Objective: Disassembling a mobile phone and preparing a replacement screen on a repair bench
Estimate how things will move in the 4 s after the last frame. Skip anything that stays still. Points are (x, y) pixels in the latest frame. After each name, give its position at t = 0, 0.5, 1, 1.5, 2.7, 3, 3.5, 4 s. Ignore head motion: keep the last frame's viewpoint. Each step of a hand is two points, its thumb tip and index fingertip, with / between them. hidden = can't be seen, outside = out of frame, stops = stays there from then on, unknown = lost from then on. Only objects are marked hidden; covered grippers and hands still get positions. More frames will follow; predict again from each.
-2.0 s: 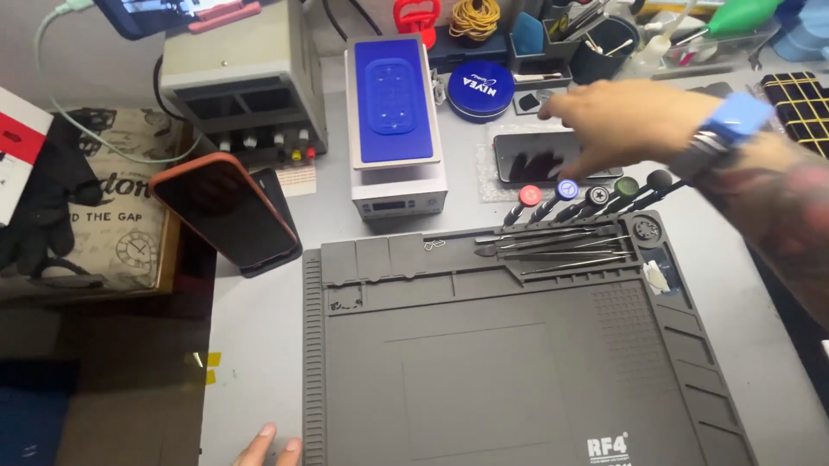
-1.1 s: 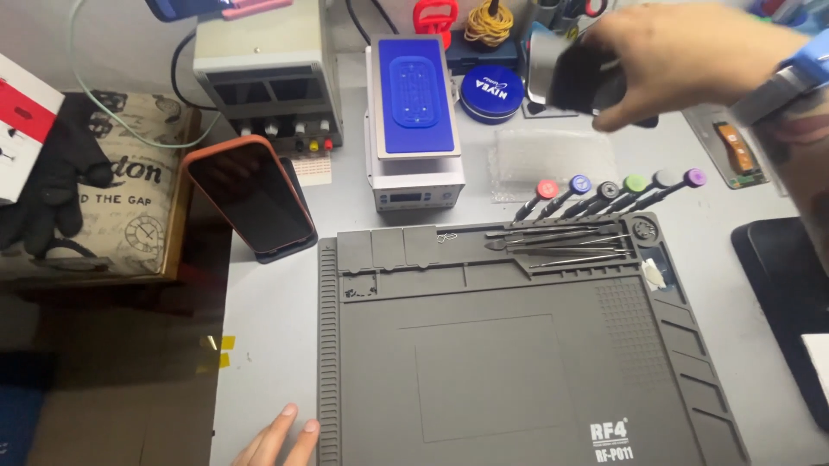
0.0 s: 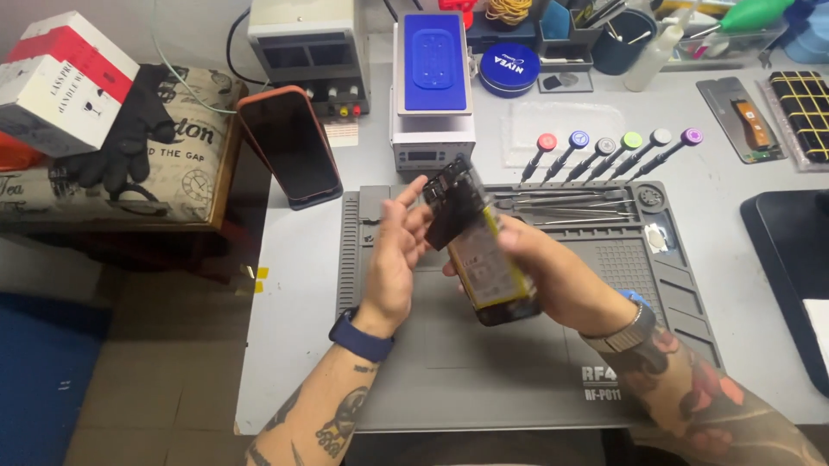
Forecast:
black smartphone with open back: (479, 243) (462, 262) (445, 271) (449, 282) (456, 293) (458, 292) (454, 287) (455, 280)
yellow-edged phone battery: (487, 263) (471, 281) (453, 293) (453, 304) (457, 313) (459, 313) (456, 305) (458, 300)
left hand: (389, 210)/(424, 181) (448, 215)/(472, 215) (437, 221)/(477, 217) (445, 226)/(469, 247) (458, 233)/(478, 249) (458, 233)/(482, 245) (455, 229)/(487, 258) (455, 225)/(490, 261)
right hand: (490, 236)/(457, 232) (487, 263)/(460, 253) (484, 253)/(500, 229) (478, 258)/(487, 261) (474, 268)/(489, 277) (484, 271)/(485, 276) (540, 235)/(547, 223) (586, 198)/(585, 209)

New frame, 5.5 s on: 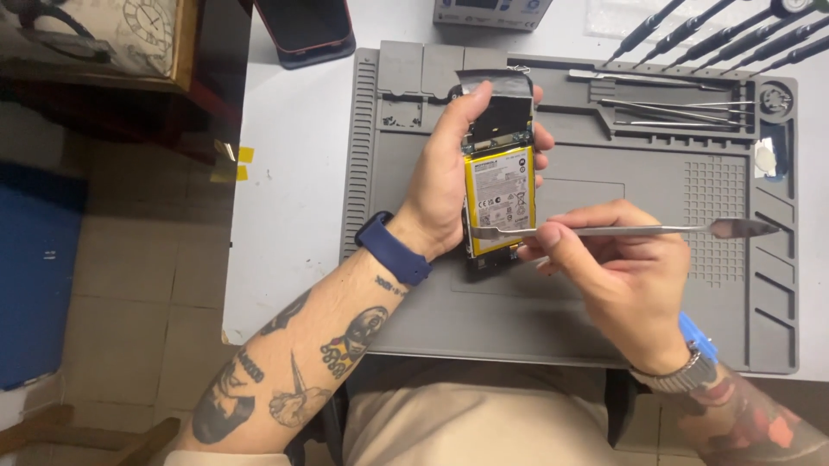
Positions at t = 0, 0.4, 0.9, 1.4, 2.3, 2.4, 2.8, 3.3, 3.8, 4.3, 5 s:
yellow-edged phone battery: (501, 198) (504, 198) (511, 196) (532, 208) (754, 183) (778, 197) (746, 203) (722, 198) stops
double-ended metal spudger: (624, 230) (629, 246) (622, 353) (716, 338) (779, 285) (777, 300) (713, 270) (770, 152) (679, 94) (680, 80) (680, 80)
left hand: (482, 88)/(540, 98) (477, 97)/(548, 97) (494, 104)/(522, 85) (548, 131)/(524, 73) (493, 93)/(520, 76) (495, 96)/(522, 77) (499, 100)/(529, 81) (497, 92)/(538, 79) (486, 85)/(560, 79) (477, 76)/(541, 80) (481, 78)/(488, 134)
right hand: (544, 228)/(555, 231) (543, 239)/(556, 242) (538, 282)/(556, 277) (670, 302)/(637, 294) (745, 218)/(761, 222) (755, 222)/(779, 228) (707, 235)/(717, 237) (735, 160)/(738, 145) (681, 88)/(668, 87) (566, 143)/(596, 145) (491, 138)/(501, 156)

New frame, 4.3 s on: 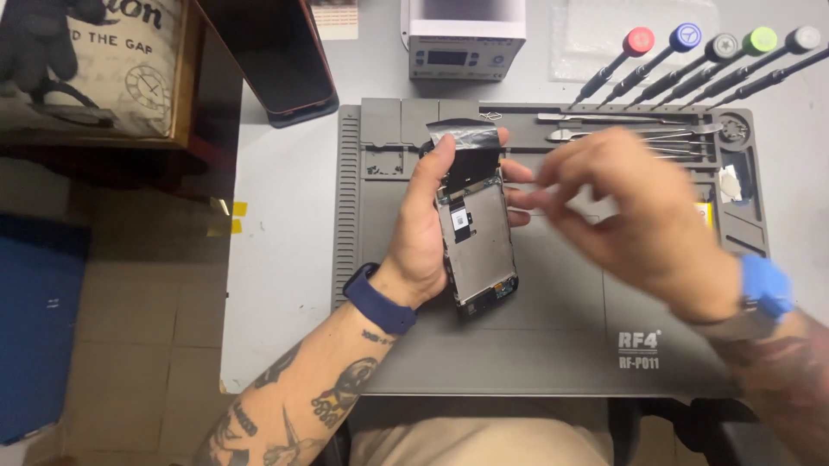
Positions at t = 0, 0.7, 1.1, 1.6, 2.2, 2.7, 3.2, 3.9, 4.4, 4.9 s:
black smartphone with open back: (471, 223) (469, 237) (469, 239) (470, 238) (475, 233) (475, 234) (473, 232) (474, 233) (476, 233) (479, 238)
left hand: (447, 141)/(508, 139) (450, 143)/(460, 192) (450, 145)/(507, 144) (452, 142)/(518, 146) (442, 141)/(507, 145) (448, 143)/(510, 145) (446, 141)/(510, 144) (452, 146)/(512, 145) (456, 152)/(518, 146) (471, 167)/(524, 144)
right hand: (534, 195)/(560, 198) (462, 197)/(473, 214) (462, 207)/(466, 219) (464, 204)/(475, 224) (473, 210)/(472, 193) (471, 212)/(472, 207) (473, 224)/(478, 225) (477, 223)/(463, 217) (488, 233)/(478, 228) (499, 245)/(470, 239)

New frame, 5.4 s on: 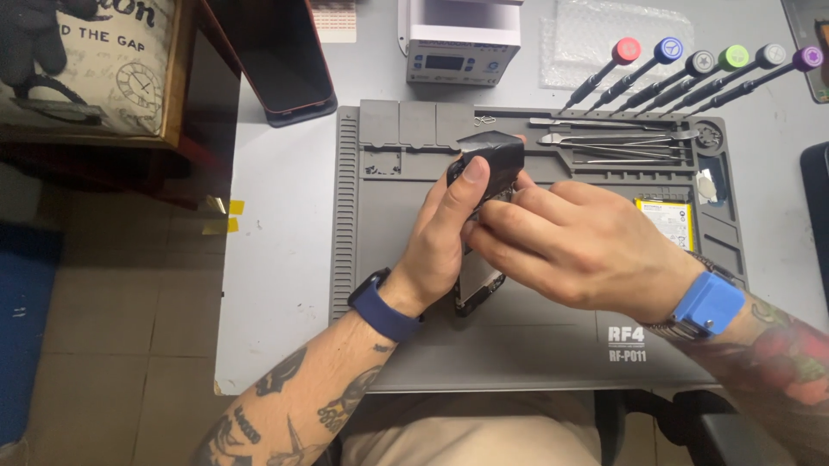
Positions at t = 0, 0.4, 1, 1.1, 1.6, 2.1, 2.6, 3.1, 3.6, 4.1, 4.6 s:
black smartphone with open back: (482, 228) (480, 229) (481, 231) (482, 231) (487, 238) (494, 241) (494, 239) (497, 236) (498, 234) stops
left hand: (479, 163)/(526, 149) (475, 161)/(526, 146) (470, 162)/(526, 147) (473, 164)/(527, 150) (485, 178)/(524, 149) (489, 182)/(539, 152) (485, 189)/(539, 152) (486, 190)/(545, 155) (493, 194)/(540, 157) (491, 203)/(552, 161) (494, 202)/(552, 162)
right hand: (496, 233)/(473, 227) (495, 224)/(493, 233) (482, 234)/(484, 222) (483, 233)/(487, 223) (496, 205)/(498, 228) (494, 221)/(502, 231) (494, 226)/(507, 237) (495, 248)/(510, 254) (498, 216)/(526, 246) (506, 242)/(509, 253) (506, 248)/(503, 251)

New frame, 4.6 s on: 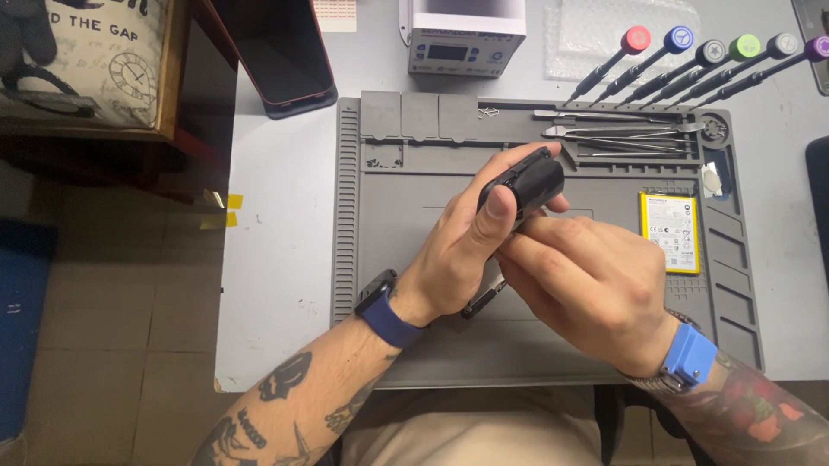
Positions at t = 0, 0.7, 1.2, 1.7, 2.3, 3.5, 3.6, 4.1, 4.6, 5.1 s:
black smartphone with open back: (508, 224) (514, 226) (511, 217) (501, 219) (483, 229) (510, 227) (512, 226) (503, 225) (516, 217) (520, 221)
long metal tweezers: (630, 141) (630, 141) (630, 141) (630, 141) (632, 147) (634, 235) (632, 235) (630, 237) (635, 252) (645, 250)
left hand: (500, 193)/(557, 152) (512, 202)/(547, 162) (519, 234)/(529, 185) (504, 218)/(535, 208) (463, 190)/(531, 199) (507, 229)/(547, 218) (508, 230)/(548, 220) (470, 209)/(537, 209) (476, 200)/(538, 178) (520, 231)/(543, 186)
right hand: (510, 241)/(507, 244) (513, 249)/(514, 253) (524, 243)/(532, 246) (537, 247)/(552, 227) (616, 135)/(632, 151) (623, 245)/(648, 230) (620, 245)/(644, 230) (612, 247)/(640, 234) (604, 262)/(637, 245) (612, 259)/(645, 245)

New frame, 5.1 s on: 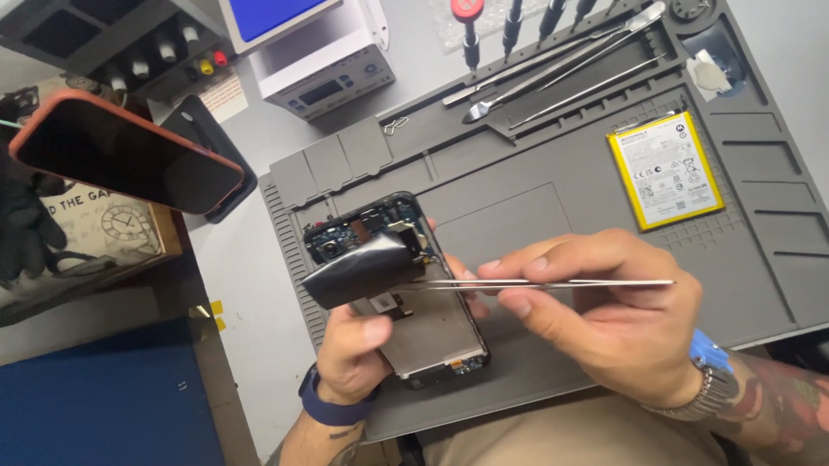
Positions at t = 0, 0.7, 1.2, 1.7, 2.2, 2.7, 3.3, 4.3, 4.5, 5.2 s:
black smartphone with open back: (396, 290) (372, 273) (374, 276) (386, 292) (381, 298) (382, 294) (387, 305) stops
long metal tweezers: (536, 283) (546, 287) (488, 309) (422, 333) (410, 338) (415, 346) (426, 365) (433, 372) (434, 373) (442, 377)
left hand: (382, 316)/(429, 225) (304, 289)/(413, 223) (301, 292)/(415, 231) (340, 316)/(411, 218) (340, 312)/(419, 227) (336, 302)/(422, 230) (336, 321)/(435, 255) (336, 338)/(424, 235) (335, 337)/(420, 229) (340, 336)/(429, 243)
right hand: (508, 302)/(534, 278) (542, 304)/(560, 271) (509, 306)/(448, 305) (404, 298)/(395, 284) (391, 306)/(392, 290) (391, 326)/(413, 308) (408, 315)/(392, 292) (412, 334)/(406, 313) (416, 336)/(406, 314) (422, 342)/(411, 320)

